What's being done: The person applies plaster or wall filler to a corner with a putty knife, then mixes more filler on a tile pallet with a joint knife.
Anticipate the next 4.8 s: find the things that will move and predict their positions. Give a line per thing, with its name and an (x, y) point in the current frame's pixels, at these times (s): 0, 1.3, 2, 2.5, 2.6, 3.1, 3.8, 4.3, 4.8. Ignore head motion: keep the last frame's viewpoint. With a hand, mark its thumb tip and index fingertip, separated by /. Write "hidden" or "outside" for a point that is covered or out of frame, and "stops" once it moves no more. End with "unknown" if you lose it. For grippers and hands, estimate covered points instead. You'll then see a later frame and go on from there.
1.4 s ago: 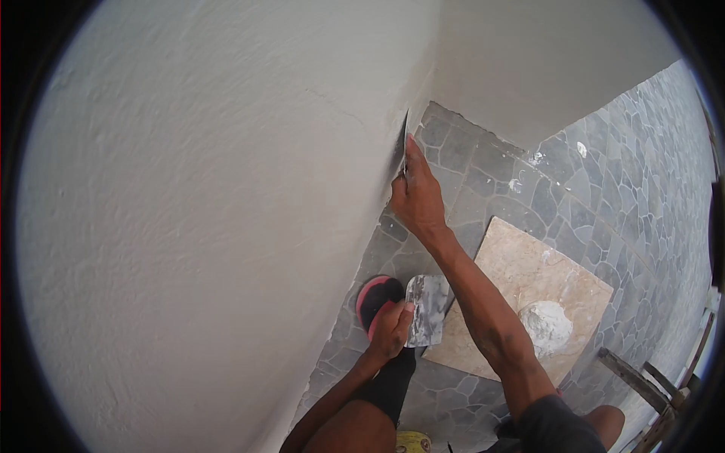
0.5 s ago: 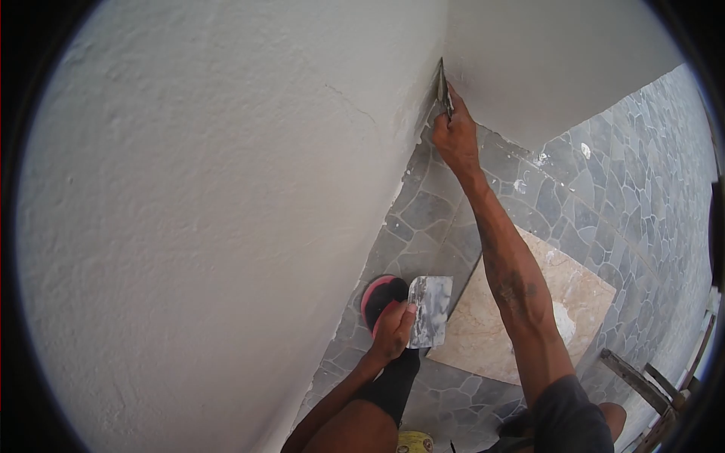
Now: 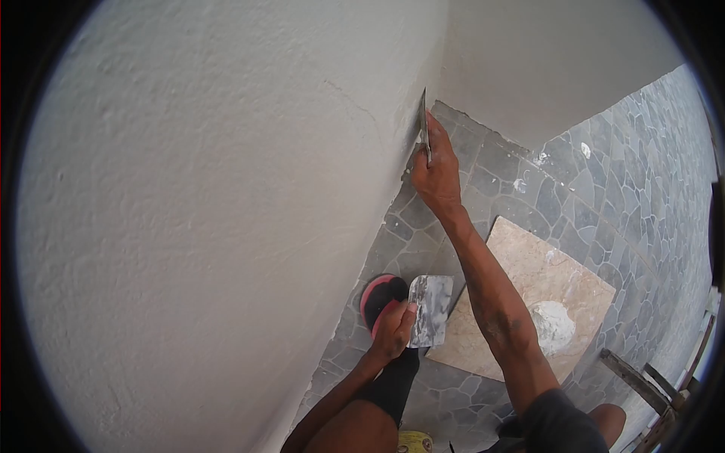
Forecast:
dark putty scraper with black grip: (425, 122) (428, 111) (456, 82) (445, 81) (443, 84) (416, 141) (452, 61) (436, 79) (446, 134)
right hand: (426, 150)/(427, 111) (427, 139)/(429, 98) (458, 108)/(457, 80) (447, 109)/(447, 77) (443, 113)/(444, 80) (420, 177)/(419, 132) (452, 89)/(458, 59) (434, 109)/(439, 67) (442, 165)/(444, 125)

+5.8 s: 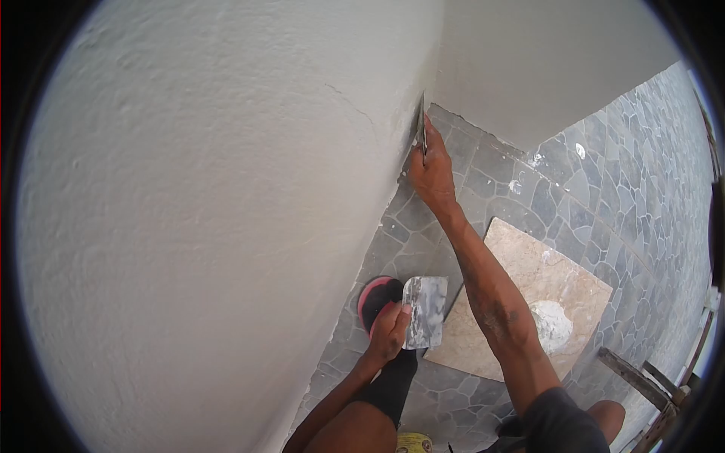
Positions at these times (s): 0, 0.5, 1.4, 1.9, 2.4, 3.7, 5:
dark putty scraper with black grip: (421, 125) (405, 171) (435, 93) (405, 147) (450, 185) (516, 287) (487, 286)
wide silver steel scraper: (424, 311) (424, 313) (424, 312) (423, 312) (414, 305) (438, 288) (432, 264)
left hand: (408, 305)/(410, 314) (409, 305)/(410, 315) (405, 306)/(406, 316) (406, 306)/(408, 314) (394, 300)/(405, 302) (421, 285)/(436, 275) (429, 302)/(423, 302)
right hand: (421, 148)/(426, 114) (405, 196)/(408, 154) (435, 120)/(437, 88) (407, 180)/(409, 139) (457, 199)/(450, 192) (524, 309)/(511, 291) (494, 297)/(487, 291)

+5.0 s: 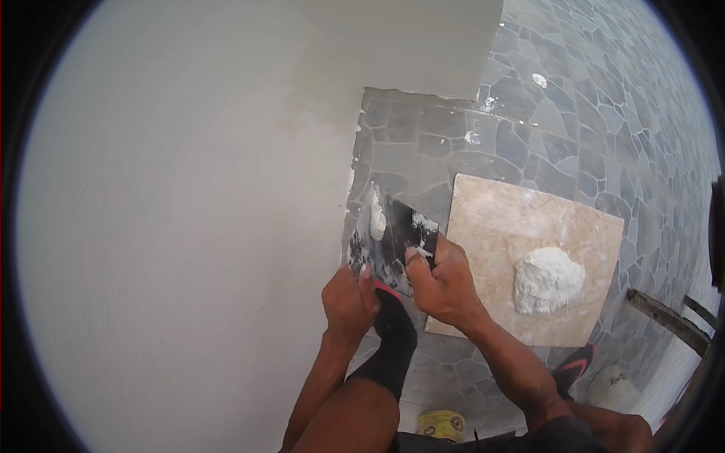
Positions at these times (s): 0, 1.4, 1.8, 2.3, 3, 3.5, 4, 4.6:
dark putty scraper with black grip: (402, 240) (368, 140) (360, 138) (348, 143) (303, 152) (371, 151) (364, 136) (334, 129)
wide silver steel scraper: (361, 232) (405, 280) (404, 280) (405, 280) (407, 286) (404, 281) stops
left hand: (366, 268)/(364, 270) (390, 281)/(395, 279) stops
right hand: (411, 250)/(407, 245) (372, 129)/(370, 134) (360, 127)/(360, 133) (345, 136)/(349, 129) (305, 179)/(306, 134) (371, 144)/(374, 140) (362, 126)/(368, 125) (330, 140)/(334, 118)

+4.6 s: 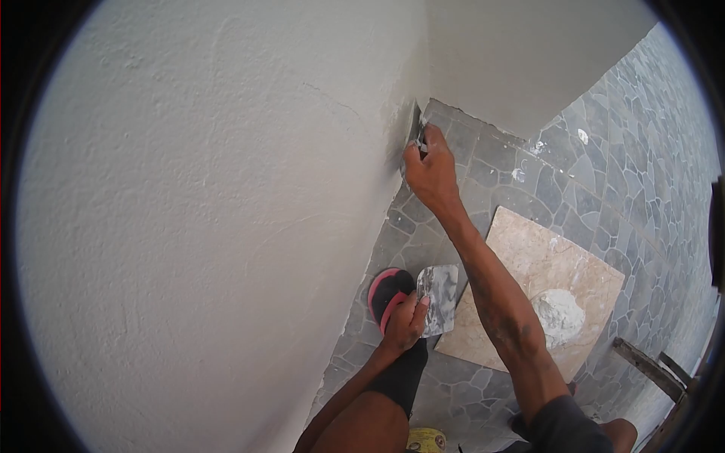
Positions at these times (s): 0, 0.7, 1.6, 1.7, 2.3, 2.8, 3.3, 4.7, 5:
dark putty scraper with black grip: (417, 134) (405, 159) (429, 129) (433, 133) (421, 132) (404, 127) (425, 173) (404, 134) (360, 170)
wide silver steel scraper: (437, 300) (438, 305) (436, 301) (436, 300) (436, 301) (438, 301) (436, 305) (433, 307) (440, 286)
right hand: (412, 144)/(417, 122) (405, 188)/(414, 141) (430, 140)/(433, 123) (436, 138)/(439, 126) (419, 134)/(424, 118) (400, 152)/(405, 111) (425, 193)/(430, 165) (399, 159)/(405, 128) (364, 223)/(375, 150)

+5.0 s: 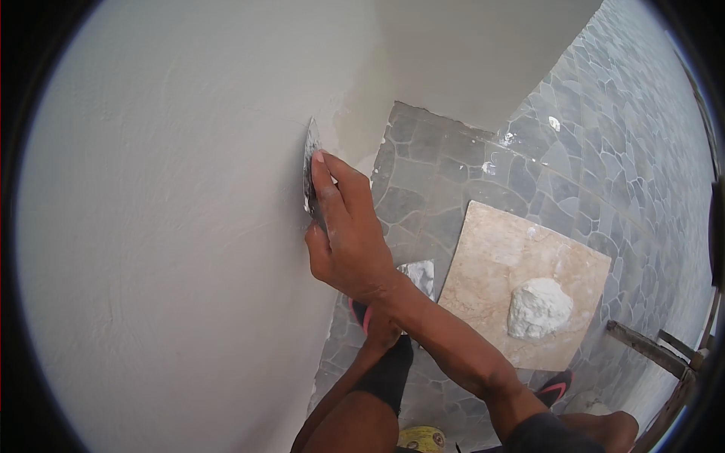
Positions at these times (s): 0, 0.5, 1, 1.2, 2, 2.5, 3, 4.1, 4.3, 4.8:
dark putty scraper with black grip: (312, 176) (496, 310) (532, 365) (543, 377) (562, 354) (555, 354) (554, 358) (556, 346) (553, 349) (561, 354)
wide silver steel scraper: (417, 283) (415, 292) (456, 323) (535, 416) outside outside outside outside outside outside
left hand: (405, 302)/(405, 293) (400, 290)/(400, 292) (446, 313)/(432, 315) (563, 426)/(521, 405) outside outside outside outside outside outside
right hand: (322, 224)/(321, 156) (511, 313)/(507, 297) (536, 371)/(535, 360) (538, 386)/(548, 374) (554, 363)/(566, 349) (545, 357)/(555, 344) (546, 360)/(553, 350) (553, 357)/(558, 343) (553, 358)/(558, 344) (567, 354)/(568, 345)

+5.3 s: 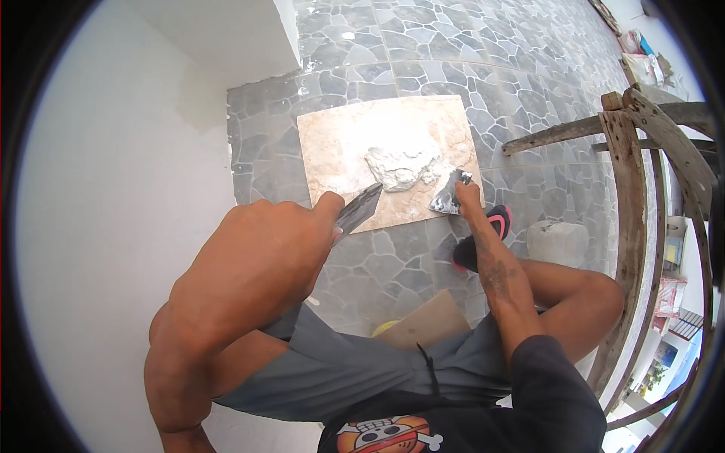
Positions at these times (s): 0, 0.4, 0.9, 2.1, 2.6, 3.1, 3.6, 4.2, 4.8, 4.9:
dark putty scraper with black grip: (451, 193) (428, 191) (426, 188) (404, 112) (415, 114) (452, 100) (474, 111) (463, 183) (461, 171) (456, 172)
wide silver steel scraper: (357, 213) (362, 218) (352, 207) (330, 93) (314, 105) (262, 70) (262, 72) (302, 92) (327, 83) (326, 82)
left hand: (325, 240)/(309, 232) (334, 240)/(322, 230) (339, 199)/(318, 197) (292, 64)/(333, 76) (273, 80)/(311, 81) (213, 54)/(261, 45) (211, 52)/(257, 40) (259, 54)/(289, 57) (289, 38)/(309, 50) (287, 37)/(309, 48)
right hand: (456, 182)/(454, 184) (434, 182)/(433, 178) (435, 179)/(433, 171) (409, 150)/(392, 102) (430, 142)/(405, 108) (471, 135)/(461, 99) (492, 127)/(485, 102) (470, 176)/(469, 170) (451, 177)/(451, 164) (446, 178)/(445, 165)

